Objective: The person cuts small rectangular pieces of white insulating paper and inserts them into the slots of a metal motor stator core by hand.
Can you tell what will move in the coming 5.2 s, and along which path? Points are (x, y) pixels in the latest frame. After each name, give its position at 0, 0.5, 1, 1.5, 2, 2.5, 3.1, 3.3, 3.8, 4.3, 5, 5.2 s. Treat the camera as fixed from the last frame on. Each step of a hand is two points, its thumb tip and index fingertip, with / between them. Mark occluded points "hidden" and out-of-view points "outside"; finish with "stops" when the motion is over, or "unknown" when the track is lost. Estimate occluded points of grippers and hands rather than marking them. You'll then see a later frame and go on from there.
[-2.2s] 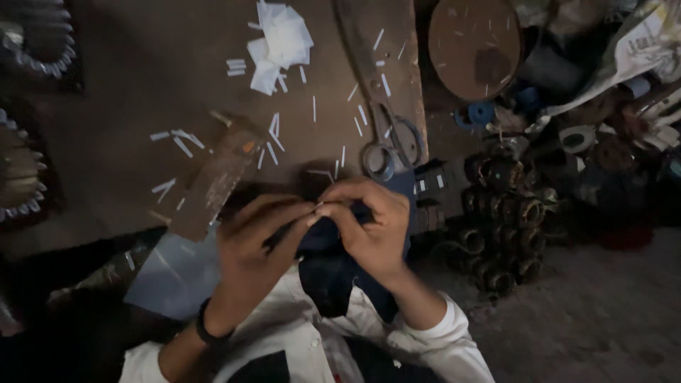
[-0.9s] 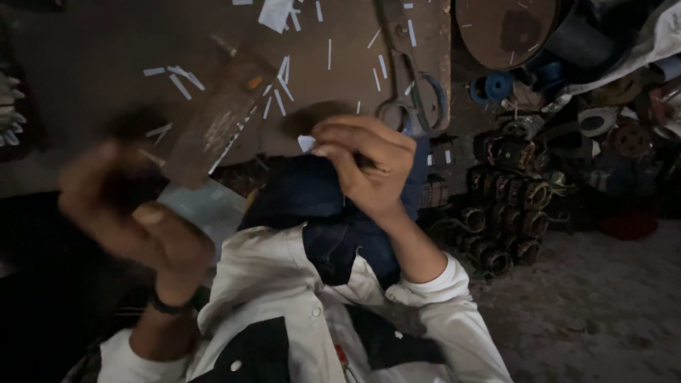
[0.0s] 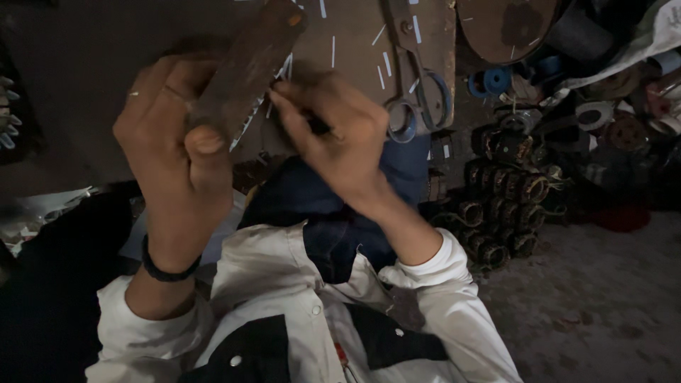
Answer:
metal motor stator core: (245, 77) (248, 69) (242, 73) (218, 115) (226, 113) (226, 113) (226, 113) (226, 113) (226, 113) (231, 90) (239, 65) (245, 69)
small white insulating paper piece: hidden hidden hidden (291, 64) (320, 113) (317, 147) (322, 181) (321, 191) (302, 181) (288, 127) (269, 102) (273, 106)
left hand: (204, 140)/(222, 81) (211, 139)/(224, 82) (194, 144)/(212, 94) (176, 179)/(206, 82) (161, 238)/(139, 187) (279, 181)/(281, 173) (316, 191)/(313, 178) (312, 199)/(310, 187) (280, 193)/(287, 189) (186, 172)/(195, 144) (202, 130)/(200, 62) (207, 137)/(197, 47)
right hand: (276, 100)/(282, 84) (277, 110)/(286, 86) (280, 75)/(309, 50) (303, 110)/(290, 72) (317, 134)/(323, 96) (305, 166)/(313, 140) (343, 171)/(341, 171) (346, 183)/(335, 182) (328, 170)/(315, 169) (305, 130)/(307, 119) (274, 114)/(280, 88) (280, 117)/(286, 94)

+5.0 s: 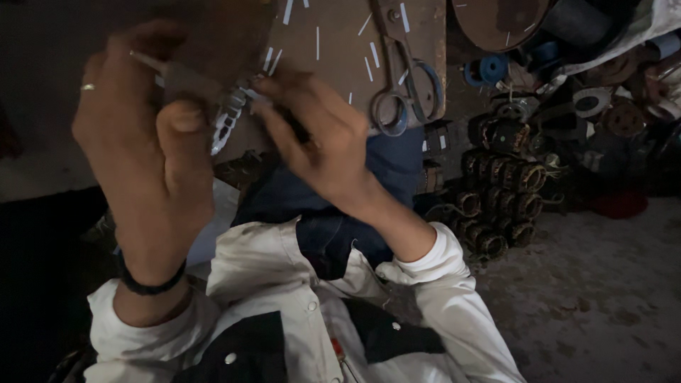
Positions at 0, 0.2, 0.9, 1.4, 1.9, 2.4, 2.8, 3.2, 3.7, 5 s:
metal motor stator core: (218, 59) (225, 63) (220, 67) (195, 72) (218, 165) (193, 157) (196, 158) (214, 71) (232, 83) (232, 83)
small white insulating paper piece: hidden hidden hidden hidden (272, 55) (281, 52) (290, 65) (302, 124) (327, 152) (327, 156)
small white insulating paper piece: hidden hidden hidden hidden (274, 50) (282, 17) (299, 6) stops
left hand: (181, 128)/(180, 57) (186, 135)/(176, 41) (181, 143)/(164, 26) (130, 159)/(144, 36) (194, 214)/(200, 137) (153, 229)/(193, 157) (154, 228)/(191, 173) (199, 104)/(173, 146) (297, 77)/(274, 55) (306, 171)/(298, 135)
right hand: (262, 109)/(267, 82) (268, 112)/(273, 88) (256, 85)/(288, 62) (266, 61)/(281, 31) (288, 116)/(271, 70) (286, 111)/(287, 41) (287, 124)/(296, 59) (315, 146)/(312, 133) (346, 141)/(351, 140) (347, 148)/(340, 141)

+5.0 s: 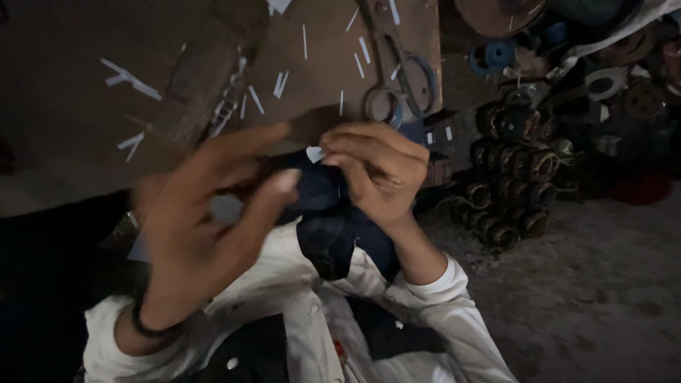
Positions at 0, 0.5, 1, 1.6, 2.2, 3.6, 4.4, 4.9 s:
metal motor stator core: (202, 85) (227, 81) (225, 85) (207, 95) (219, 90) (200, 80) (200, 80) (209, 66)
small white insulating paper piece: (315, 154) (245, 101) (236, 94) (247, 101) (241, 108) hidden hidden hidden
small white insulating paper piece: hidden hidden hidden hidden hidden (315, 191) (280, 149) (252, 77)
left hand: (292, 169)/(283, 134) (222, 36)/(234, 51) (217, 41)/(224, 65) (195, 37)/(198, 68) (214, 61)/(216, 80) (302, 217)/(282, 187) (233, 171)/(236, 167) (165, 146)/(148, 47)
right hand: (336, 146)/(327, 138) (262, 110)/(262, 94) (252, 112)/(258, 91) (258, 115)/(265, 97) (245, 87)/(285, 57) (337, 168)/(336, 167) (303, 142)/(292, 135) (266, 87)/(267, 70)

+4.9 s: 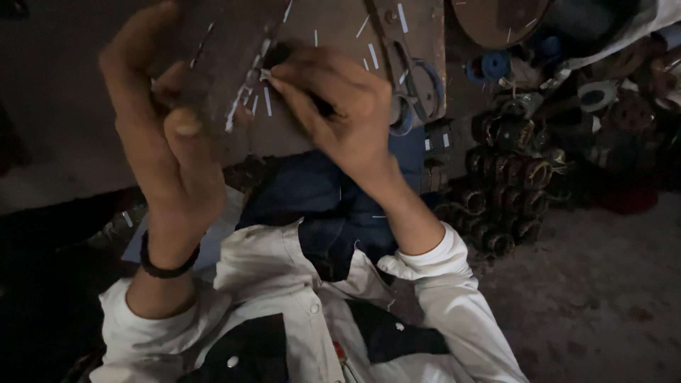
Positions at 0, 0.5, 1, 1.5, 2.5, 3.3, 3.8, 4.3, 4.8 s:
large metal scissors: (396, 48) (396, 48) (396, 48) (396, 48) (362, 198) (356, 200) (358, 204) (415, 61) (394, 57)
small white insulating paper piece: (266, 74) (263, 66) (284, 96) (308, 163) (346, 90) (344, 91) (340, 92) (336, 115) (337, 159)
left hand: (185, 139)/(168, 42) (180, 108)/(173, 30) (180, 145)/(151, 61) (295, 160)/(297, 144) (347, 104)/(348, 72) (350, 104)/(351, 71) (347, 105)/(345, 75) (327, 118)/(327, 103) (327, 164)/(326, 149)
right hand: (279, 84)/(281, 67) (275, 73)/(280, 55) (289, 110)/(299, 82) (348, 148)/(369, 120) (339, 242)/(353, 228) (333, 226)/(346, 226) (348, 220)/(348, 224) (399, 116)/(421, 95) (346, 152)/(351, 150)

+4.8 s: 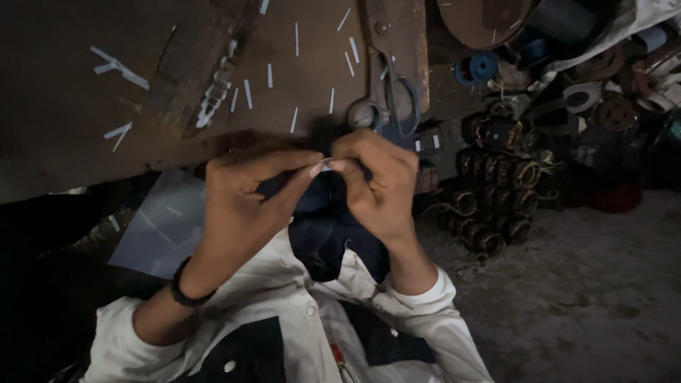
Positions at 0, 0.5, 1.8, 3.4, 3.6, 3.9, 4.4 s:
metal motor stator core: (198, 66) (198, 66) (207, 59) (209, 76) (214, 77) stops
small white insulating paper piece: (325, 164) (281, 175) (260, 70) hidden hidden hidden hidden
left hand: (315, 168)/(314, 153) (257, 180)/(256, 173) (181, 104)/(159, 40) (174, 147)/(163, 71) (182, 149)/(172, 76) (182, 161)/(143, 87) (284, 178)/(273, 152)
right hand: (334, 157)/(339, 155) (305, 160)/(292, 151) (264, 79)/(271, 60) outside outside outside (314, 123)/(316, 110)

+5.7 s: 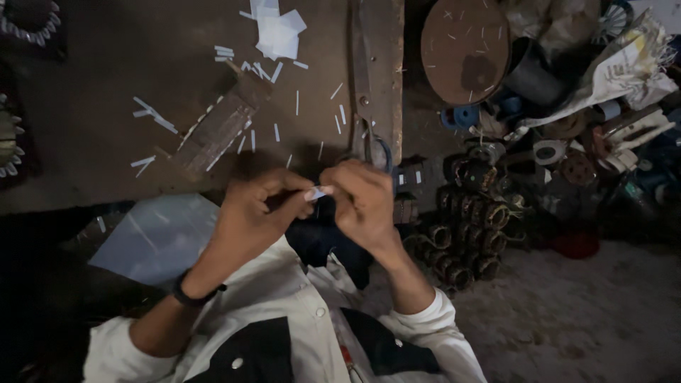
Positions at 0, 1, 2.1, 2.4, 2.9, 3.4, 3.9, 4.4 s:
metal motor stator core: (218, 128) (240, 120) (239, 113) (242, 120) (241, 133) (249, 141) (240, 147) (240, 147)
small white insulating paper piece: (318, 193) (281, 135) (254, 131) (253, 135) hidden hidden hidden hidden
left hand: (308, 193)/(311, 187) (237, 92)/(214, 142) (234, 108)/(208, 148) (238, 118)/(210, 155) (272, 104)/(225, 146) (262, 99)/(224, 131) (216, 106)/(179, 80) (307, 200)/(299, 176)
right hand: (331, 182)/(325, 177) (290, 143)/(298, 134) (265, 141)/(268, 124) (259, 124)/(294, 102) (307, 65)/(307, 48) unknown

